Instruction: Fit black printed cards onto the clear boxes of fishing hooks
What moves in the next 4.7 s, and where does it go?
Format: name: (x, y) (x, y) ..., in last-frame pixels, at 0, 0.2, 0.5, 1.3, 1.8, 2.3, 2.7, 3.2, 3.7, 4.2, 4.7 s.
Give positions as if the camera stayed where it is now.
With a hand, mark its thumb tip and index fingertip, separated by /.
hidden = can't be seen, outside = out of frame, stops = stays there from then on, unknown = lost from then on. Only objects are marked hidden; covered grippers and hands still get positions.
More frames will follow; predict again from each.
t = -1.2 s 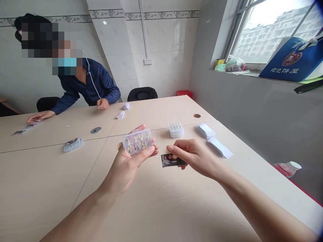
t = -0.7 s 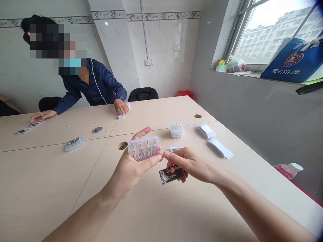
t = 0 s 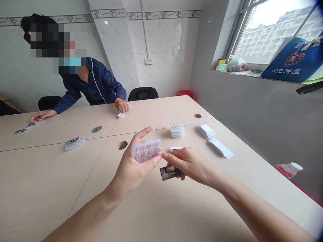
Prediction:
clear plastic box of fishing hooks: (147, 151) (148, 152) (144, 148) (142, 145) (148, 147) (148, 150) (149, 151) (153, 153) (156, 155) (158, 155) (162, 160)
black printed card: (172, 172) (172, 172) (175, 170) (181, 162) (179, 157) (175, 160) (178, 157) (187, 148) (183, 150) (187, 149) (187, 154)
left hand: (162, 154)/(150, 129) (162, 153)/(152, 128) (160, 150)/(149, 128) (159, 149)/(148, 129) (160, 150)/(153, 132) (164, 154)/(151, 132) (159, 148)/(154, 134) (142, 138)/(160, 138) (146, 141)/(164, 140) (146, 140)/(165, 141) (155, 147)/(167, 144)
right hand: (164, 153)/(174, 172) (164, 153)/(175, 172) (167, 152)/(176, 170) (174, 151)/(185, 164) (172, 155)/(180, 160) (169, 154)/(178, 163) (175, 153)/(178, 162) (183, 142)/(187, 150) (178, 146)/(183, 151) (181, 144)/(187, 150) (180, 144)/(185, 153)

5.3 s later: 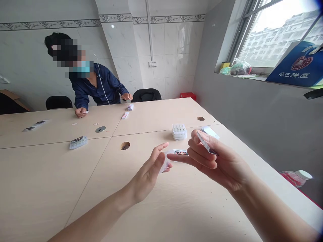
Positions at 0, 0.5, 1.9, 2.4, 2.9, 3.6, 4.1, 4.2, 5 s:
clear plastic box of fishing hooks: (165, 163) (165, 164) (167, 169) (163, 162) (165, 162) (166, 160) (167, 163) stops
black printed card: (206, 143) (205, 143) (194, 159) (183, 155) (181, 154) (186, 149) (180, 156) (177, 158) (193, 147)
left hand: (162, 153)/(167, 143) (165, 152)/(167, 144) (162, 150)/(182, 157) (154, 145)/(173, 145) (151, 143)/(171, 143) (154, 145)/(172, 141) (151, 145)/(173, 145) (151, 146)/(175, 146) (151, 144)/(176, 147)
right hand: (197, 133)/(210, 154) (197, 132)/(211, 155) (186, 145)/(193, 160) (177, 147)/(183, 157) (174, 157)/(179, 155) (180, 145)/(182, 150) (174, 150)/(180, 158) (172, 153)/(178, 161) (187, 139)/(192, 147)

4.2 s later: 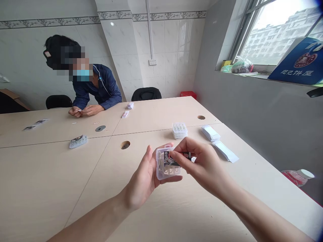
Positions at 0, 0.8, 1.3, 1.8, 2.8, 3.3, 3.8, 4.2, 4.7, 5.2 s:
black printed card: (178, 158) (195, 146) (179, 159) stops
left hand: (151, 145)/(176, 145) (152, 144)/(177, 146) (158, 148)/(177, 145) (159, 149)/(179, 147) (155, 148)/(177, 143) (154, 148)/(178, 142) (153, 148)/(180, 144) stops
right hand: (173, 152)/(179, 161) (189, 138)/(193, 146) (174, 153)/(178, 162) (171, 153)/(173, 159) (171, 156)/(171, 156) (172, 158)/(172, 158) stops

